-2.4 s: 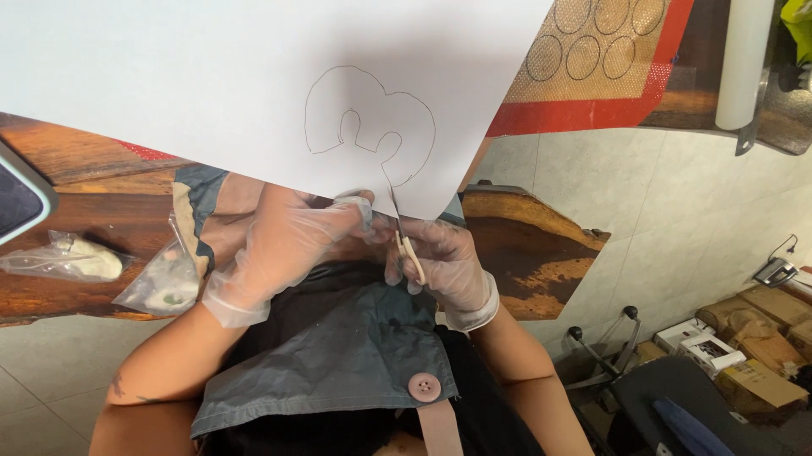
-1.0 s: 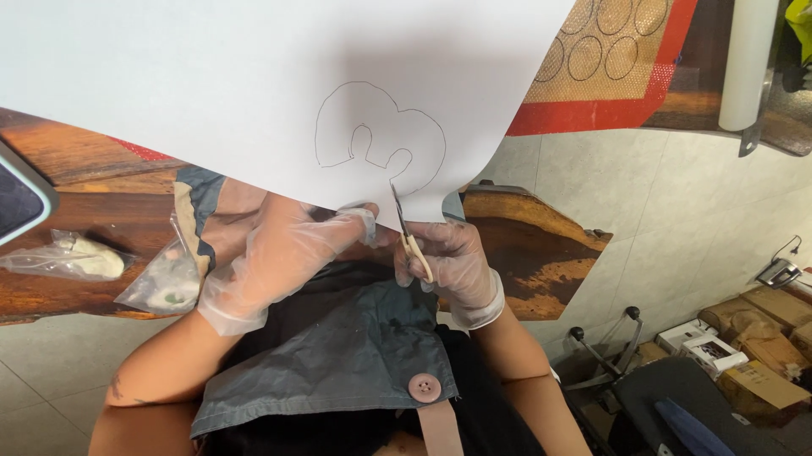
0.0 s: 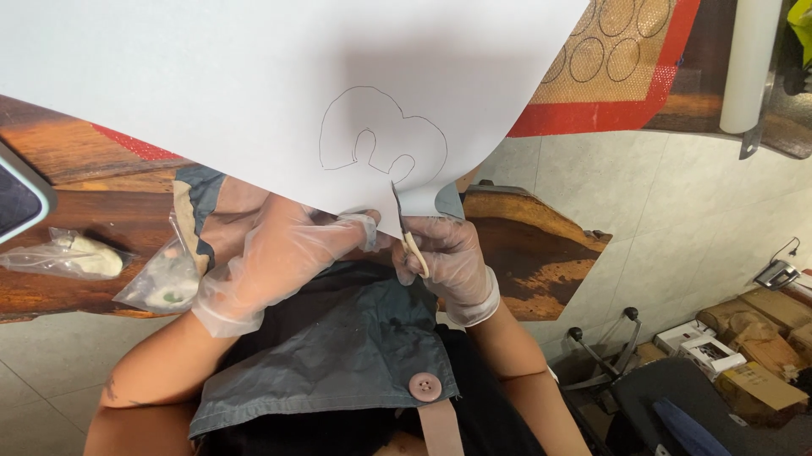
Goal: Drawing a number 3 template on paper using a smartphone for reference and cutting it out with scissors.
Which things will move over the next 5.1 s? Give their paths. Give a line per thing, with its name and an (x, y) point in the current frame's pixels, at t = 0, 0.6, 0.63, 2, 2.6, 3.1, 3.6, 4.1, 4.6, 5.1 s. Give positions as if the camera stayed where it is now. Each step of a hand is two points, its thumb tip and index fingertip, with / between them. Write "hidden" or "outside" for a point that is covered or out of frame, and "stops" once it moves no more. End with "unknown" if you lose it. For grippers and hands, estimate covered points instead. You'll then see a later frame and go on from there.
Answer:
white paper sheet with a drawn 3: (304, 82) (308, 80) (309, 80) (290, 52) outside outside (671, 309) (498, 223) (538, 243) (507, 245)
small scissors with cream handles: (406, 232) (406, 230) (406, 230) (572, 222) (643, 229) (811, 320) outside (718, 197) (599, 292) (572, 278)
left hand: (355, 229)/(368, 187) (362, 228)/(373, 189) (362, 228)/(373, 189) (385, 185)/(371, 189) (453, 229)/(479, 234) (494, 308)/(578, 229) outside (590, 173)/(568, 140) (666, 176)/(668, 139) (634, 172)/(623, 139)
right hand: (407, 263)/(403, 216) (405, 261)/(398, 212) (405, 261)/(397, 213) (513, 226)/(605, 197) (567, 226)/(650, 193) (763, 355)/(754, 284) outside (640, 236)/(726, 157) (593, 349)/(556, 241) (545, 326)/(575, 247)

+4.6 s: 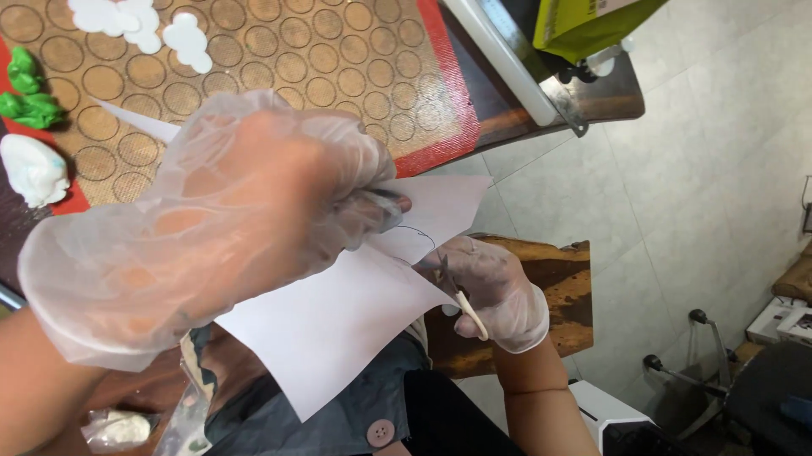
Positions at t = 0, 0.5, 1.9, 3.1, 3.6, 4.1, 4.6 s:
small scissors with cream handles: (457, 291) (445, 290) (443, 284) (456, 296) (457, 295) (445, 283) (442, 279)
left hand: (374, 212)/(360, 195) (371, 215)/(357, 200) (362, 224)/(361, 211) (363, 221)/(366, 203) (361, 224)/(365, 206) (366, 228)/(363, 217) (364, 227)/(362, 215)
right hand: (456, 335)/(422, 268) (445, 335)/(434, 267) (439, 324)/(428, 270) (470, 335)/(428, 280) (476, 333)/(451, 272) (463, 321)/(440, 266) (458, 312)/(440, 266)

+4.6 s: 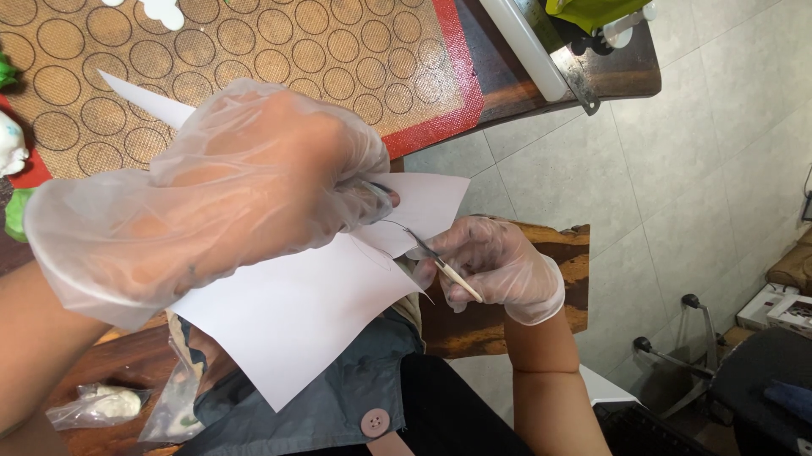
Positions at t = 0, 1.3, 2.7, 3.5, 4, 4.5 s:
small scissors with cream handles: (440, 262) (453, 260) (449, 256) (450, 251) stops
left hand: (357, 205)/(354, 192) (388, 211)/(381, 192) (397, 206)/(390, 190) (396, 204)/(393, 189) (400, 205)/(390, 193) (404, 205)/(398, 190)
right hand: (457, 296)/(438, 248) (464, 292)/(449, 251) (460, 283)/(447, 236) (461, 274)/(457, 239) (459, 270)/(457, 239) (462, 267)/(462, 239)

